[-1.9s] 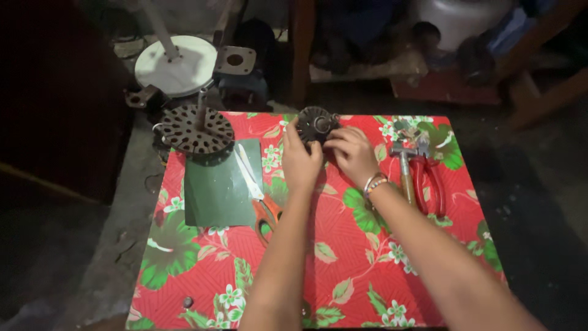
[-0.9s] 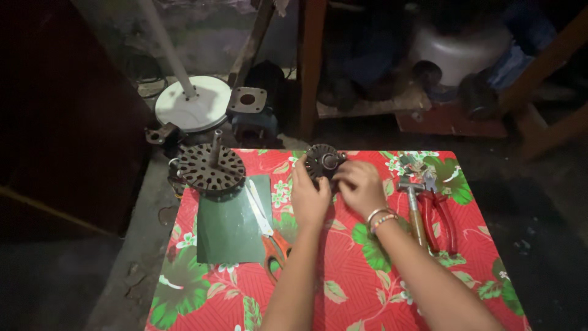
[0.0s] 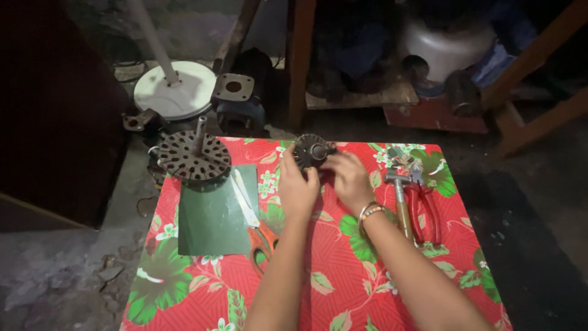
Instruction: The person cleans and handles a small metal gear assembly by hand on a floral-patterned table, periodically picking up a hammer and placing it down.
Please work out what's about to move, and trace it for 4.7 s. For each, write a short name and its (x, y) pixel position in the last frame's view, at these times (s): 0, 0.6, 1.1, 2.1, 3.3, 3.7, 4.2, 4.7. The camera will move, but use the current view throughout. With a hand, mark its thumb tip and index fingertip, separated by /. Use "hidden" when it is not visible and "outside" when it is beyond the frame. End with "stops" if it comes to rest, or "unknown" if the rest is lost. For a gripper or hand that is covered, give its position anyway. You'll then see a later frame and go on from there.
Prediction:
right hand: (339, 172)/(327, 164) (340, 167)/(331, 160) (338, 175)/(323, 168) (339, 176)/(320, 157) (327, 167)/(323, 161) (331, 161)/(329, 156) stops

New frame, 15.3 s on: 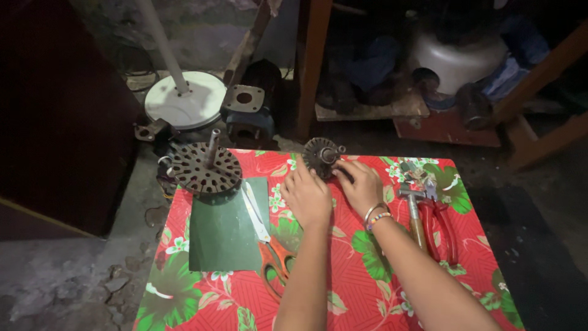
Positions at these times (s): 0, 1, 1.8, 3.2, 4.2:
right hand: (336, 172)/(339, 165) (339, 169)/(342, 160) (338, 170)/(341, 163) (341, 172)/(340, 165) (329, 175)/(342, 182)

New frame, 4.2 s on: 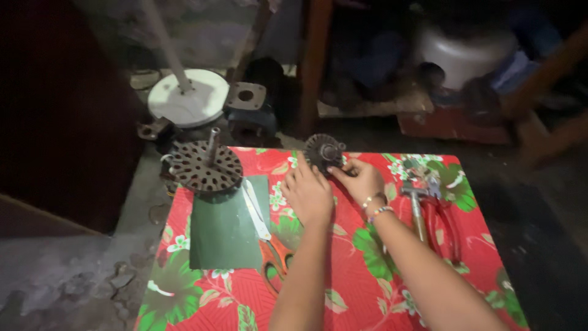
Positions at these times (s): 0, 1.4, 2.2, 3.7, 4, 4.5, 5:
red-handled pliers: (441, 216) (441, 216) (441, 216) (441, 216) (445, 198) (476, 175) hidden
right hand: (331, 171)/(344, 178) (336, 164)/(346, 173) (336, 181)/(349, 185) (427, 191)/(441, 190) (438, 174)/(441, 170) (482, 152)/(462, 160) (542, 230)/(549, 232)

